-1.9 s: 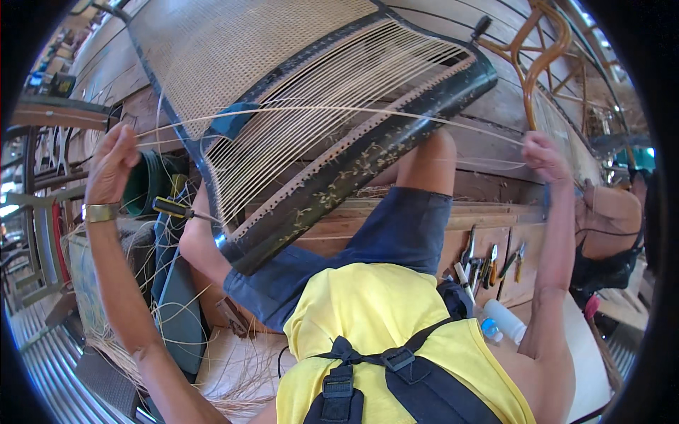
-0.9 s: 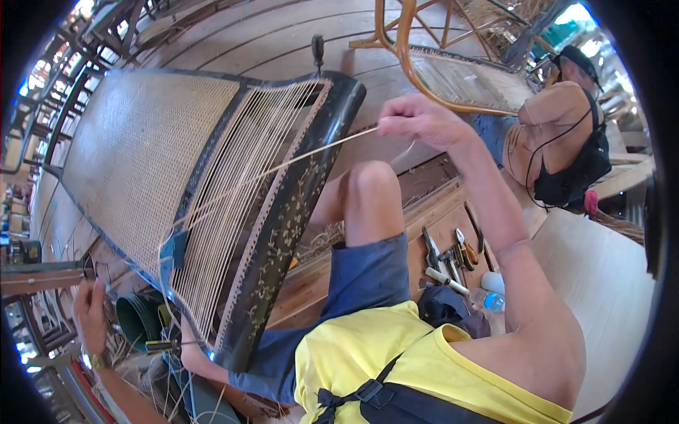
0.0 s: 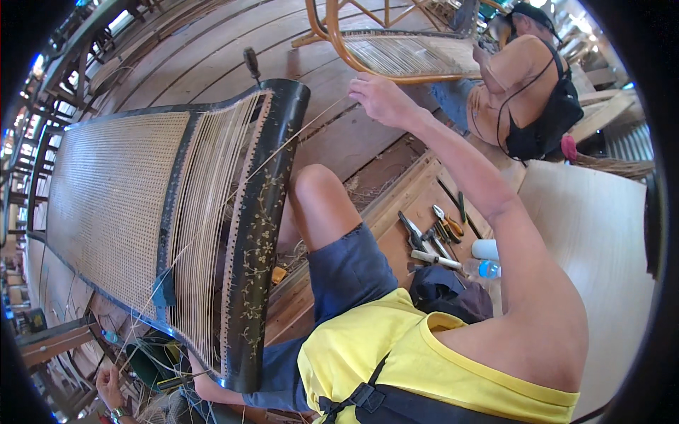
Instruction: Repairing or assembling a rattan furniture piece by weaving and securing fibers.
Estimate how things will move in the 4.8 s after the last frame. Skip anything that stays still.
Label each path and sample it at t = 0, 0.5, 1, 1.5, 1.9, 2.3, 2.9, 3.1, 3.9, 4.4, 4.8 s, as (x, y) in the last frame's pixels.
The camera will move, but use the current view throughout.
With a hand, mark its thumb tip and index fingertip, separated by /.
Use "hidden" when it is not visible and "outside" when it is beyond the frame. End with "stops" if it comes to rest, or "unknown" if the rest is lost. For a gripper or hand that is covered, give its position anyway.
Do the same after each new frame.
long thin rattan strand: (271, 157) (276, 138) (284, 213) (314, 175) (269, 175) (358, 225) (350, 244) (350, 235) (370, 225) (347, 230) (329, 244)
left hand: (111, 365)/(114, 375) (107, 347)/(107, 348) (286, 222)/(279, 179) (317, 220)/(316, 216) (273, 213)/(292, 217) (338, 249)/(345, 255) (339, 267)/(341, 269) (328, 266)/(331, 267) (329, 278)/(330, 279) (329, 264)/(323, 249) (304, 214)/(311, 216)
right hand: (352, 94)/(353, 90) (344, 163)/(344, 167) (342, 198)/(339, 191) (334, 125)/(326, 119) (317, 103)/(315, 99) (427, 136)/(426, 133) (366, 212)/(363, 219) (388, 185)/(385, 190) (421, 154)/(422, 152) (378, 153)/(374, 146) (308, 188)/(303, 182)

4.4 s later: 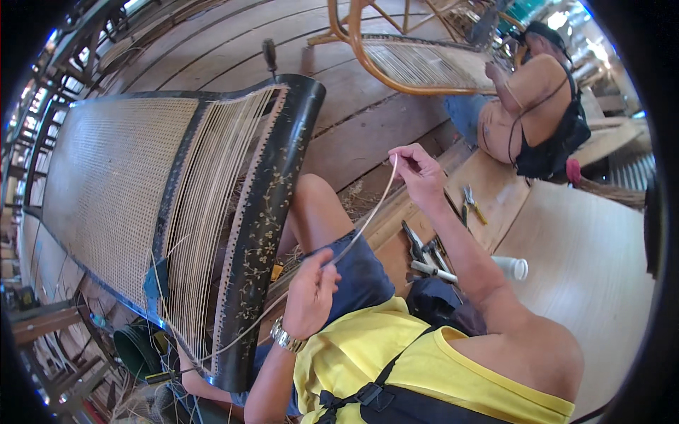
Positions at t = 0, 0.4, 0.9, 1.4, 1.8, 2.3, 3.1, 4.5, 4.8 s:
long thin rattan strand: (355, 237) (338, 251) (334, 252) (306, 268) (253, 233) (259, 103) (241, 64) (247, 86) (250, 93)
left hand: (334, 270)/(328, 254) (315, 218)/(321, 220) (303, 197)/(315, 199) (258, 223)/(266, 230) (239, 203)/(251, 209) (234, 181)/(233, 179) (245, 93)/(230, 84) (273, 78)/(274, 75) (278, 88)/(278, 85)
right hand: (393, 162)/(389, 155) (323, 192)/(319, 186) (313, 185)/(297, 180) (263, 224)/(251, 223) (248, 162)/(237, 160) (277, 11)/(282, 7) (266, 64)/(267, 64) (308, 65)/(311, 75) (307, 64)/(312, 76)

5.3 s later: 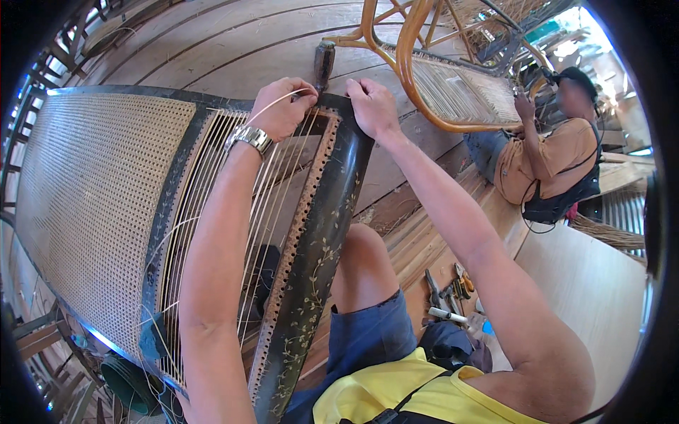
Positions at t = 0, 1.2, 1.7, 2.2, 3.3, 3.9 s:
long thin rattan strand: (271, 104) (270, 108) (266, 117) (265, 106) (68, 198) hidden
left hand: (313, 98)/(311, 94) (314, 110)/(312, 105) (312, 110)/(310, 105) (297, 107)/(294, 100) (49, 209)/(46, 215) unknown
right hand: (352, 81)/(351, 92) (335, 156)/(319, 167) (308, 166)/(297, 170) (371, 263)/(355, 249) (374, 212)/(353, 228) (343, 260)/(332, 278)

